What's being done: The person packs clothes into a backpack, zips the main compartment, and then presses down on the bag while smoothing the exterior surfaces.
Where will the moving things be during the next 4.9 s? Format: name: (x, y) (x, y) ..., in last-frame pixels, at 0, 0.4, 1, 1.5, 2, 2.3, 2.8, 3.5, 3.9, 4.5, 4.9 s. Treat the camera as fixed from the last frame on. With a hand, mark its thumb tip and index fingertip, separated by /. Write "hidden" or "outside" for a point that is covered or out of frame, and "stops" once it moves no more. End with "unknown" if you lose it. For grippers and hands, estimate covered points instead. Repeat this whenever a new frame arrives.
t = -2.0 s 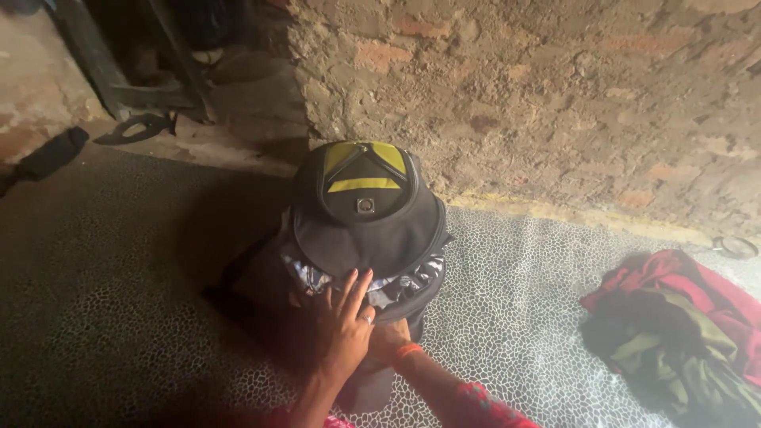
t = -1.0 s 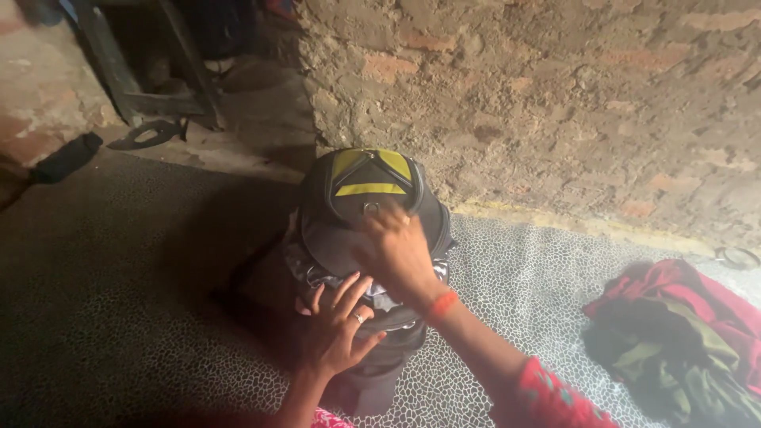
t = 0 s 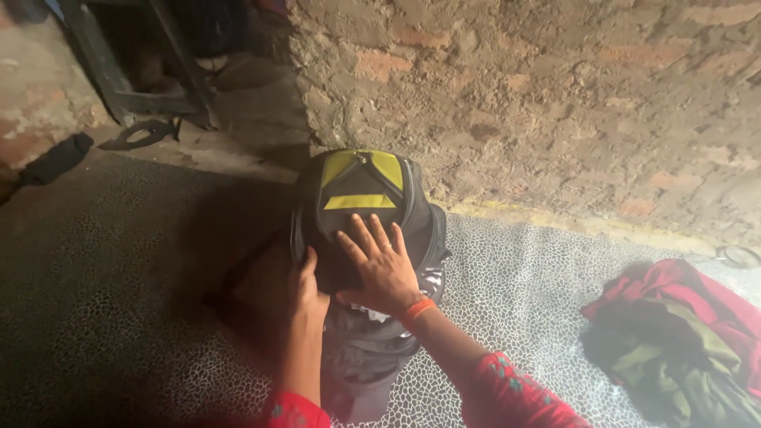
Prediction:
left hand: (308, 246)/(312, 236) (307, 244)/(309, 238) (328, 255)/(322, 275) (314, 262)/(325, 275) (341, 259)/(285, 260) (412, 280)/(412, 238) (392, 273)/(399, 248) (389, 280)/(398, 257) (384, 277)/(396, 257) (361, 285)/(375, 249) (360, 287)/(371, 256)
right hand: (339, 297)/(338, 228) (372, 302)/(359, 230) (372, 291)/(363, 232) (357, 355)/(364, 296) (362, 357)/(363, 294) (368, 346)/(367, 303) (399, 293)/(402, 263) (379, 300)/(389, 262) (372, 308)/(390, 264) (341, 309)/(370, 257) (355, 273)/(363, 249)

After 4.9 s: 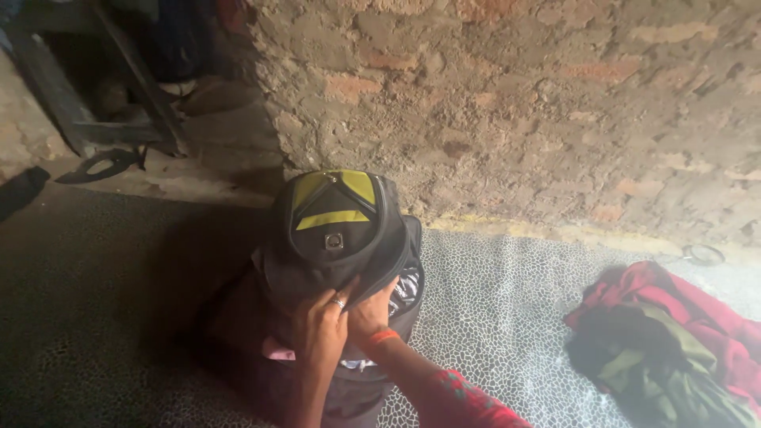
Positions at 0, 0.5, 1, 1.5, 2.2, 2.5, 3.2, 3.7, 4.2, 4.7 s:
left hand: (346, 309)/(355, 278) (322, 320)/(335, 279) (323, 311)/(336, 277) (322, 326)/(332, 289) (329, 313)/(338, 283) (330, 337)/(331, 298) (329, 334)/(333, 300) (328, 253)/(330, 228) (330, 242)/(318, 221) (331, 257)/(316, 226)
right hand: (341, 295)/(347, 270) (338, 344)/(336, 312) (328, 321)/(332, 294) (357, 340)/(361, 331) (360, 302)/(354, 292) (356, 327)/(352, 319) (310, 255)/(323, 208) (322, 253)/(326, 212) (329, 251)/(323, 222) (314, 226)/(320, 205)

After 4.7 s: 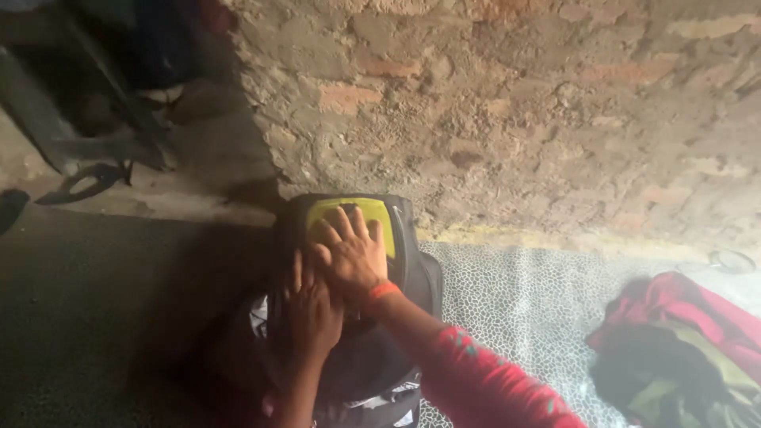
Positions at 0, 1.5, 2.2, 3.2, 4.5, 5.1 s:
black backpack with yellow panels: (347, 309) (349, 295) (353, 295) (355, 296) (354, 289) (351, 289)
left hand: (343, 286)/(326, 253) (329, 239)/(318, 219) stops
right hand: (324, 251)/(330, 228) (307, 158)/(317, 154) (323, 206)/(341, 187) (332, 156)/(337, 139) (309, 214)/(317, 193) (343, 223)/(332, 191)

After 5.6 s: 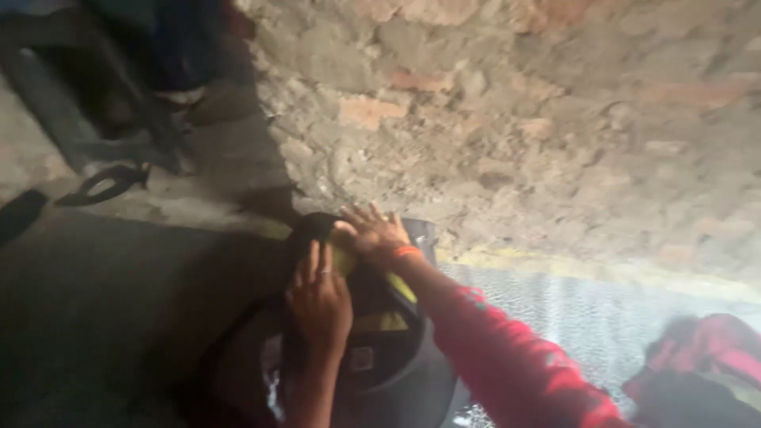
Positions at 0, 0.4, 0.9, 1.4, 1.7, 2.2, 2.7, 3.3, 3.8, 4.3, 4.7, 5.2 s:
black backpack with yellow panels: (361, 327) (362, 321) (364, 336) (361, 340) (362, 345) (364, 342) (365, 353) (369, 354) (378, 365) (380, 348) (386, 352) (377, 364)
left hand: (336, 273)/(324, 247) (334, 268)/(324, 245) (335, 277)/(324, 249) (338, 275)/(326, 246) (339, 274)/(328, 247) (338, 279)/(326, 249) (342, 279)/(324, 254) (351, 291)/(331, 262) (359, 298)/(339, 269) (351, 306)/(338, 275) (355, 305)/(341, 276) (375, 263)/(362, 250)
right hand: (360, 249)/(339, 221) (314, 221)/(320, 190) (342, 278)/(351, 242) (346, 281)/(354, 245) (346, 283)/(358, 246) (341, 289)/(356, 250) (377, 267)/(414, 234) (400, 284)/(447, 284) (347, 312)/(360, 269) (345, 319)/(361, 275) (348, 322)/(366, 274) (387, 269)/(391, 253)

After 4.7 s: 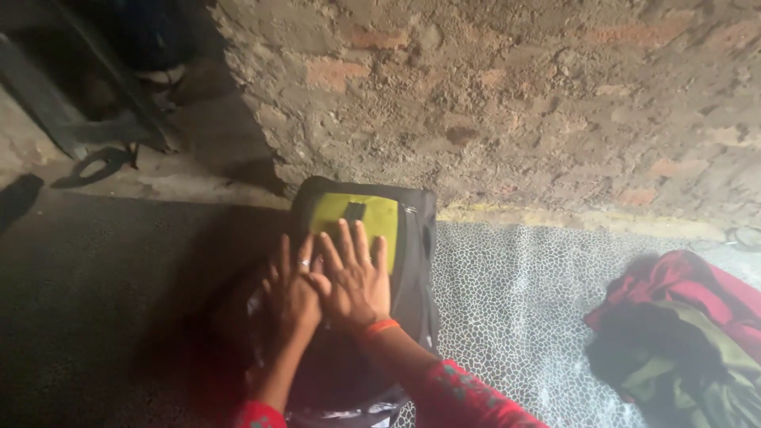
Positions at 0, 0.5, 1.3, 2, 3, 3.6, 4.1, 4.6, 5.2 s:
black backpack with yellow panels: (350, 297) (345, 310) (334, 296) (338, 298) (335, 300) (327, 295) stops
left hand: (321, 259)/(307, 233) (337, 219)/(325, 208) (336, 212)/(328, 194) (339, 214)/(331, 197) (323, 253)/(314, 220) (312, 257)/(308, 221) (320, 247)/(308, 220) (335, 228)/(311, 200) (334, 233)/(308, 203)
right hand: (308, 270)/(324, 227) (347, 222)/(352, 209) (339, 228)/(344, 196) (345, 226)/(357, 197) (329, 263)/(335, 228) (322, 239)/(326, 210) (304, 183)/(316, 177) (313, 202)/(328, 184) (314, 221)/(328, 193)

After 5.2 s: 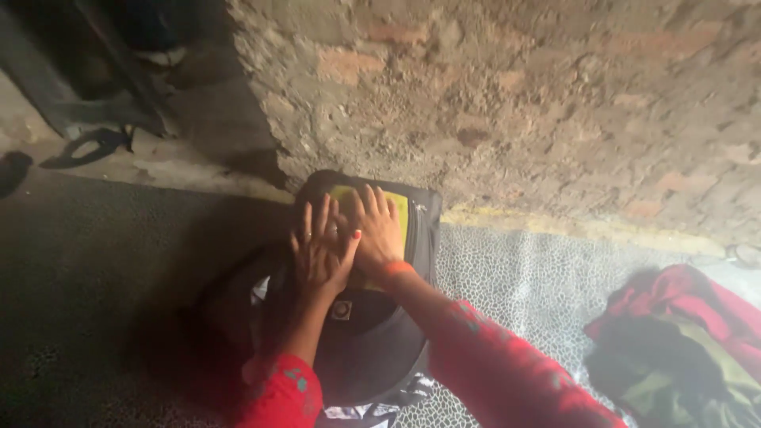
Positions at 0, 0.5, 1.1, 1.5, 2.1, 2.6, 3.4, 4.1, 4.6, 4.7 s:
black backpack with yellow panels: (351, 297) (351, 297) (352, 290) (353, 295) (352, 301) (356, 286) (366, 301) (370, 299) stops
left hand: (358, 231)/(332, 199) (352, 232)/(329, 201) (346, 243)/(339, 213) (341, 241)/(335, 218) (344, 248)/(334, 219) (337, 237)/(314, 212) (352, 273)/(333, 238) (379, 291)/(362, 255) (335, 271)/(298, 279) (331, 273)/(315, 282)
right hand: (338, 218)/(354, 190) (348, 237)/(352, 202) (347, 266)/(353, 225) (365, 226)/(380, 194) (342, 227)/(361, 200) (336, 223)/(346, 196) (398, 344)/(401, 297) (364, 345)/(387, 290) (360, 354)/(390, 290) (358, 358)/(389, 291)

